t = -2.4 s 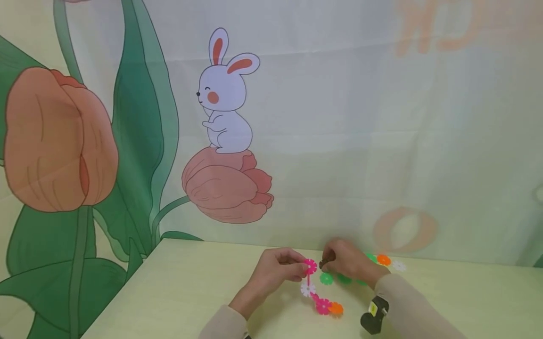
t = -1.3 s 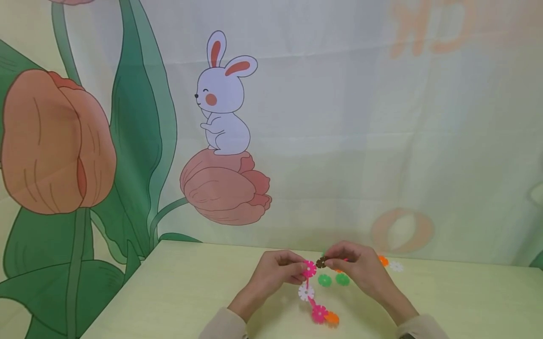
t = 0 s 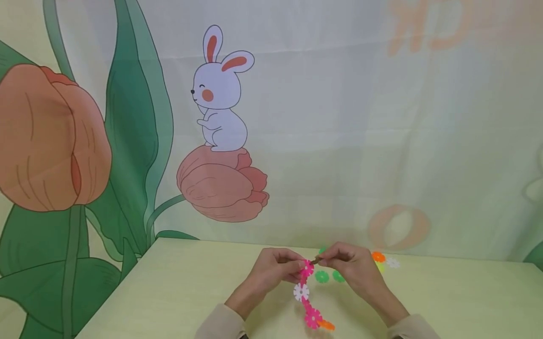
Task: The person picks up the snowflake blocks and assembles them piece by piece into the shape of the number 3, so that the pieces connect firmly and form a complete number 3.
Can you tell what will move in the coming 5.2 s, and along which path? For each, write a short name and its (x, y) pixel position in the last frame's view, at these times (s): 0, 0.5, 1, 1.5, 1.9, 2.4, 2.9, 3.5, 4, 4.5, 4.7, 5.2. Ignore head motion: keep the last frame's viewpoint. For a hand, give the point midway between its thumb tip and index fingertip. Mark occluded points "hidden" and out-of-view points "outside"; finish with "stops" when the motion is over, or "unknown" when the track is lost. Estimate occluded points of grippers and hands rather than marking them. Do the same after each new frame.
pink, white and orange snowflake block chain: (301, 292) (306, 293) (313, 296) (313, 297) (313, 298) (313, 297) (314, 296) (313, 297) (312, 297) (312, 300) (313, 300) (319, 306)
brown snowflake block: (316, 261) (316, 260) (313, 263) (311, 264) (311, 263) (312, 263) (313, 262) (314, 263) (314, 264) (315, 266) (315, 266) (309, 273)
green snowflake block: (322, 277) (322, 277) (322, 277) (322, 277) (321, 275) (323, 270) (325, 250) (323, 251) (322, 253) (321, 256) (321, 256) (312, 262)
right hand: (316, 254) (315, 252) (311, 252) (316, 260) (315, 266) (320, 261) (322, 242) (320, 242) (319, 244) (318, 246) (316, 247) (312, 252)

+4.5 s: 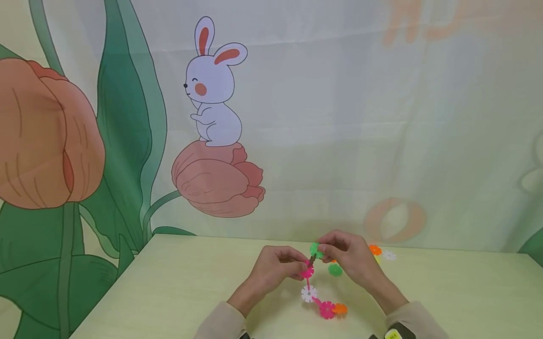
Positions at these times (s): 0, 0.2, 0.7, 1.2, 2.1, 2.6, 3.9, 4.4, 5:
pink, white and orange snowflake block chain: (309, 294) (310, 294) (315, 300) (315, 304) (316, 304) (315, 305) (321, 307) (325, 305) (325, 305)
brown snowflake block: (311, 261) (311, 261) (305, 267) (304, 270) (305, 270) (304, 270) (306, 273) stops
green snowflake block: (316, 250) (316, 250) (308, 257) (307, 260) (307, 260) (307, 260) (309, 262) stops
green snowflake block: (335, 269) (335, 269) (335, 269) (335, 269) (336, 270) (322, 251) (316, 253) stops
right hand: (314, 241) (313, 242) (308, 247) (326, 250) (328, 264) (321, 246) (312, 247) (316, 245) (347, 259)

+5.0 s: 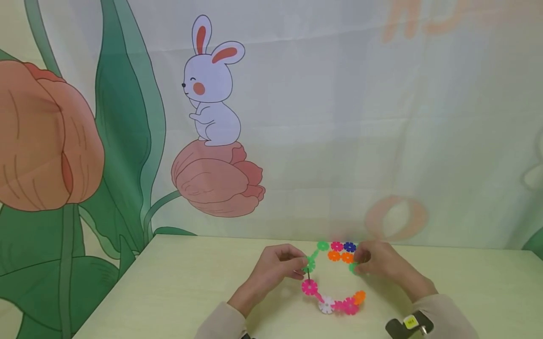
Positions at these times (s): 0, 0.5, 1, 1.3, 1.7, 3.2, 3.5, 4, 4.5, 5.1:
brown snowflake block: (309, 276) (309, 276) (309, 276) (308, 276) (309, 275) (306, 275) (305, 275) (306, 277) (305, 285) (303, 287)
green snowflake block: (309, 265) (309, 264) (309, 264) (308, 265) (309, 264) (307, 263) (307, 263) (307, 265) (302, 273) (300, 275)
green snowflake block: (315, 254) (315, 254) (315, 254) (315, 255) (315, 254) (313, 255) (313, 256) (313, 257) (307, 263) (304, 263)
green snowflake block: (354, 267) (354, 268) (356, 268) (345, 253) (326, 244) (321, 247) (320, 248) (319, 248) (312, 254) (308, 254)
right hand: (348, 258) (348, 259) (349, 259) (339, 246) (326, 236) (319, 240) (319, 241) (317, 241) (311, 244) (320, 227)

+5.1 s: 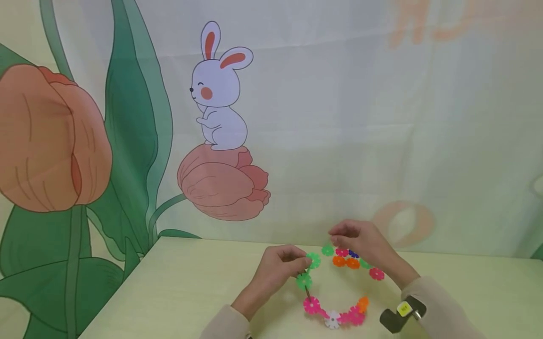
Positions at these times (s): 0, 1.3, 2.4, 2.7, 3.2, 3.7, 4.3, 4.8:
green snowflake block: (327, 250) (326, 256) (328, 257) (327, 257) (326, 258) (324, 260) stops
right hand: (325, 232) (322, 252) (323, 252) (322, 253) (322, 253) (322, 255) (319, 256) (318, 251)

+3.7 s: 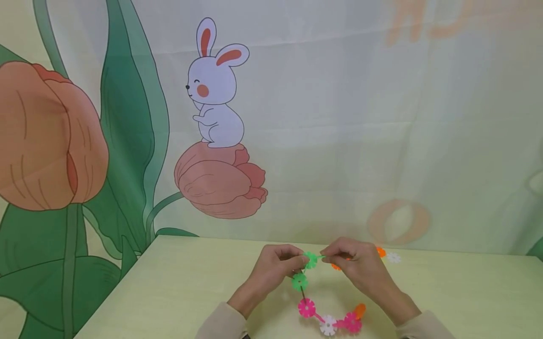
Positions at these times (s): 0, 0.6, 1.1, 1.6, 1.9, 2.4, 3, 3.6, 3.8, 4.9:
orange snowflake block: (336, 266) (336, 266) (336, 266) (336, 266) (336, 266) (335, 263) (336, 246) (327, 248) (326, 249) (325, 253)
right hand: (319, 253) (316, 253) (316, 249) (327, 246) (330, 257) (332, 257) (335, 237) (328, 237) (328, 238) (325, 244)

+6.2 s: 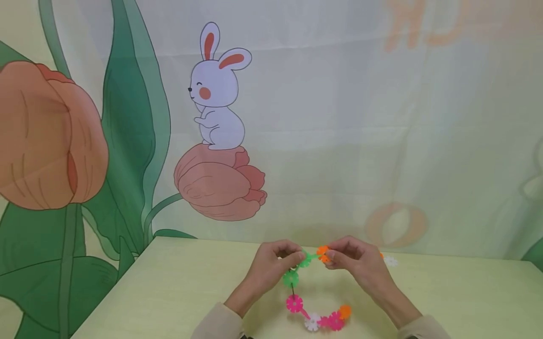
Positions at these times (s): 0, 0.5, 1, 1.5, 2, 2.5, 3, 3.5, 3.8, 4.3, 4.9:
pink, white and orange snowflake block chain: (312, 322) (305, 310) (295, 311) (288, 313) (286, 317) (286, 318) (287, 320) stops
brown snowflake block: (293, 291) (291, 278) (287, 276) (285, 278) (286, 278) (287, 280) (288, 283) (291, 285) (290, 285) (290, 287) hidden
green snowflake block: (291, 278) (293, 268) (292, 267) (294, 270) (295, 272) (296, 273) (297, 275) stops
green snowflake block: (304, 259) (307, 251) (307, 251) (311, 256) (313, 259) (314, 261) (318, 265) (321, 268) stops
green snowflake block: (314, 256) (318, 250) (319, 252) (321, 261) (323, 265) (324, 266) (328, 271) (332, 275) stops
orange snowflake block: (324, 254) (328, 251) (330, 254) (331, 265) (334, 270) (335, 273) (339, 278) (342, 283) stops
orange snowflake block: (348, 267) (348, 267) (348, 267) (348, 267) (347, 264) (347, 265) (326, 248) (321, 250) (320, 252) stops
left hand: (302, 249) (300, 245) (300, 245) (302, 248) (304, 251) (305, 252) (308, 255) (310, 257) stops
right hand: (322, 245) (327, 243) (331, 244) (340, 246) (339, 258) (340, 255) (323, 239) (317, 239) (316, 242) (318, 244) (312, 243)

